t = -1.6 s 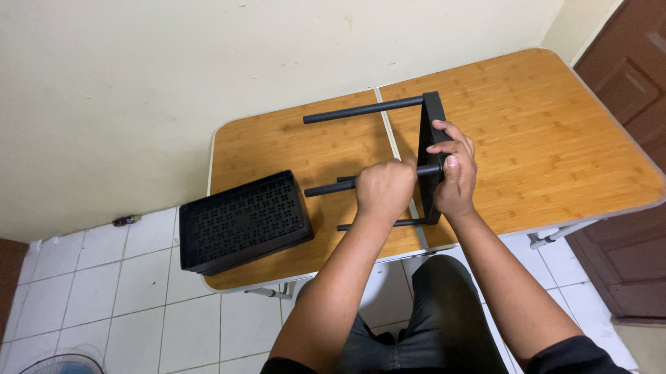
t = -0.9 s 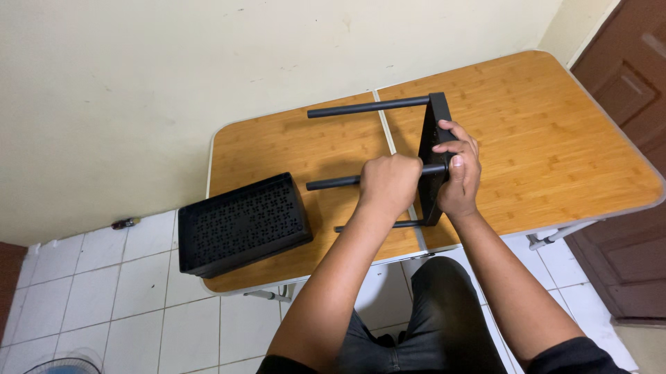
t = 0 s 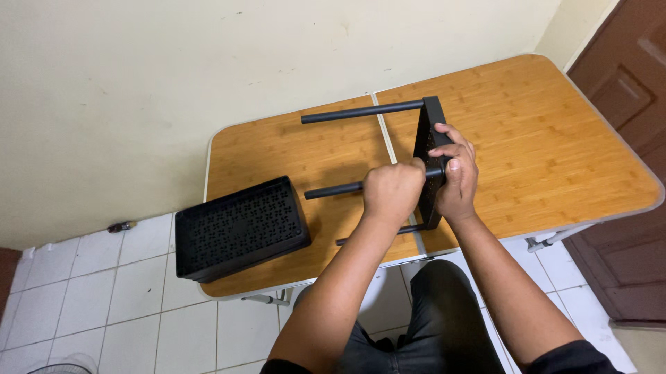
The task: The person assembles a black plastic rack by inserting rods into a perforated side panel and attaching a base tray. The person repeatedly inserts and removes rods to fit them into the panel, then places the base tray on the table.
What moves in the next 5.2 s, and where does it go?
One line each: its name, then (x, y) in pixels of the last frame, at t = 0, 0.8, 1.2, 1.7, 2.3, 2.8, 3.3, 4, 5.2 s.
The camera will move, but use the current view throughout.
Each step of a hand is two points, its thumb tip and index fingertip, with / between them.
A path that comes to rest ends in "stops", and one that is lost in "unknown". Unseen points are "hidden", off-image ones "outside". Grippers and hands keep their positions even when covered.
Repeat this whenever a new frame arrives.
left hand: (411, 173)/(409, 179) (404, 184)/(407, 184) (425, 183)/(426, 163) (413, 174)/(412, 175) (408, 181)/(408, 185) (404, 187)/(407, 188) (411, 177)/(408, 174) (416, 178)/(414, 182) (399, 189)/(396, 179)

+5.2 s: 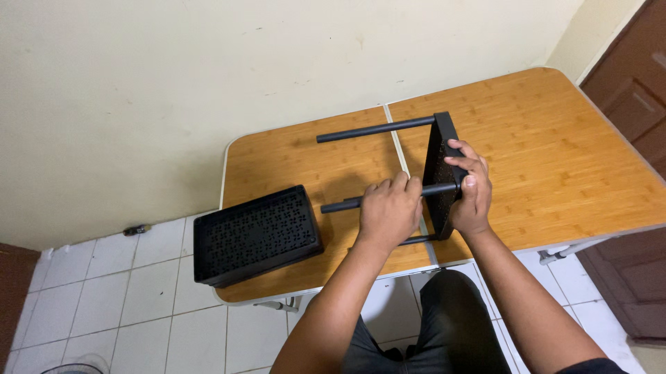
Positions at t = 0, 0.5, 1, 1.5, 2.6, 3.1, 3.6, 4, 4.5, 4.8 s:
left hand: (414, 199)/(411, 190) (405, 199)/(409, 200) (403, 207)/(410, 206) (401, 197)/(406, 189) (403, 198)/(408, 181) (409, 192)/(412, 191) (409, 199)/(416, 199) (425, 203)/(425, 183) (419, 200)/(423, 197) (421, 201)/(424, 195)

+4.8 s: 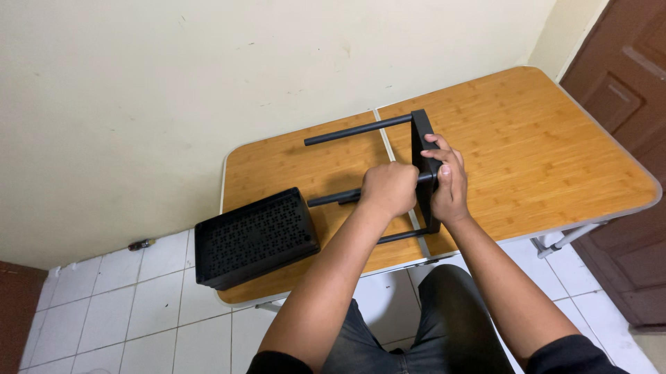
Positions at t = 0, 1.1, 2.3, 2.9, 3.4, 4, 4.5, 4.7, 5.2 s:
black plastic rod: (369, 191) (364, 195) (383, 226) (306, 197) (265, 209) (242, 234) (255, 244) (258, 246) (264, 250)
left hand: (405, 192)/(408, 186) (415, 184)/(414, 176) (353, 179)/(349, 173) (253, 200)/(252, 201) (202, 231)/(203, 225) (185, 269)/(178, 258) (203, 272)/(202, 262) (204, 272)/(204, 262) (207, 270)/(209, 265)
right hand: (446, 164)/(426, 154) (449, 164)/(429, 153) (378, 196)/(377, 183) (331, 217)/(331, 204) (293, 216)/(303, 205) (274, 225)/(269, 217) (282, 234)/(279, 229) (285, 236)/(281, 231) (287, 237)/(284, 234)

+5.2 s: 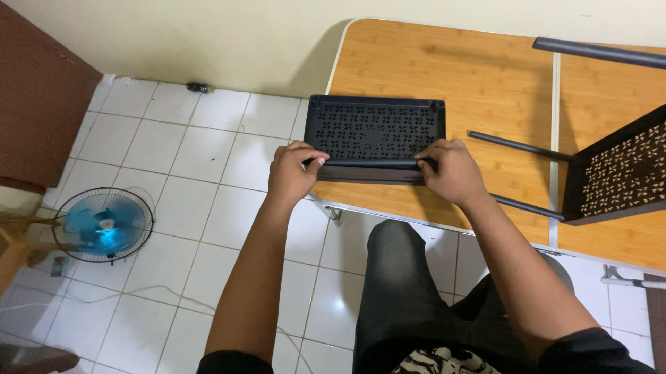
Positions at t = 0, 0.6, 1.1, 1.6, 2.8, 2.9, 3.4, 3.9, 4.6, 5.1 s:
black perforated rack panel: (628, 169) (628, 169) (628, 169) (628, 169) (639, 164) (646, 164) (659, 176) (648, 172) (631, 195) (644, 215)
black plastic rod: (606, 53) (606, 53) (606, 53) (606, 53) (595, 71) (599, 71) (630, 75) (593, 84) (573, 109) (595, 130)
left hand: (321, 161)/(325, 157) (335, 162)/(334, 147) (414, 159)/(417, 128) (523, 173)/(542, 139) outside outside outside outside outside outside
right hand: (423, 165)/(419, 160) (459, 156)/(462, 140) (562, 178)/(586, 150) outside outside outside outside outside outside outside

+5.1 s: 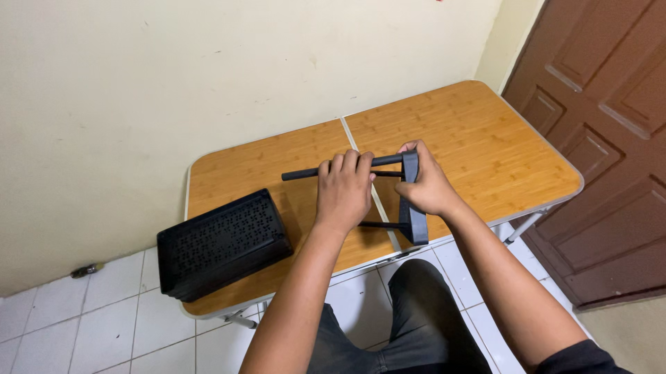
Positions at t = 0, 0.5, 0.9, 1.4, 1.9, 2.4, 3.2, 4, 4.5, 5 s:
black perforated rack panel: (412, 199) (415, 209) (415, 207) (419, 208) (426, 210) (424, 212) (404, 205) (395, 204) stops
black plastic rod: (342, 167) (344, 179) (344, 179) (350, 177) (364, 176) (358, 179) (337, 173) (329, 176) (331, 194) (321, 194)
left hand: (372, 176)/(369, 158) (359, 180)/(364, 176) (360, 186)/(367, 180) (365, 182)/(374, 180) (382, 184)/(388, 181) (374, 187)/(382, 184) (368, 186)/(366, 167) (359, 179)/(363, 165) (370, 197)/(372, 197) (364, 193)/(365, 190)
right hand: (401, 184)/(404, 153) (404, 195)/(406, 163) (405, 193)/(405, 162) (410, 194)/(411, 163) (425, 197)/(426, 163) (420, 198)/(420, 165) (397, 191)/(398, 158) (388, 195)/(386, 162) (391, 200)/(394, 186) (382, 198)/(382, 177)

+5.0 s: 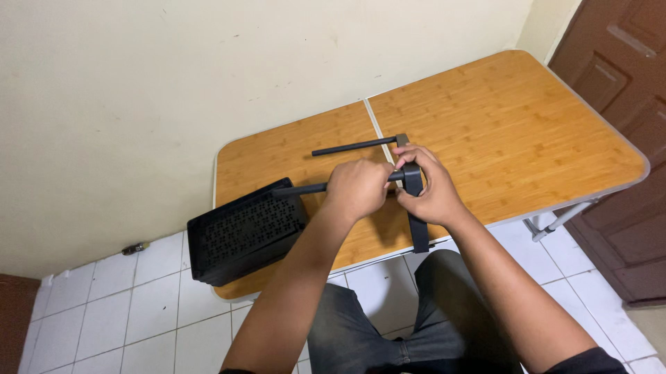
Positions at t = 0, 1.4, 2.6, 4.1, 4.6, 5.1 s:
black perforated rack panel: (413, 194) (407, 188) (407, 185) (404, 173) stops
black plastic rod: (338, 185) (330, 168) (329, 166) (328, 155) (328, 147) (328, 147)
left hand: (383, 185)/(384, 182) (372, 166)/(373, 162) (361, 161)/(365, 155) (367, 151)/(364, 148) (372, 140)/(374, 130) (372, 140)/(377, 128)
right hand: (403, 191)/(402, 169) (389, 169)/(388, 136) (389, 164)/(389, 138) (384, 153)/(389, 129) (387, 148)/(391, 125) (388, 148)/(392, 125)

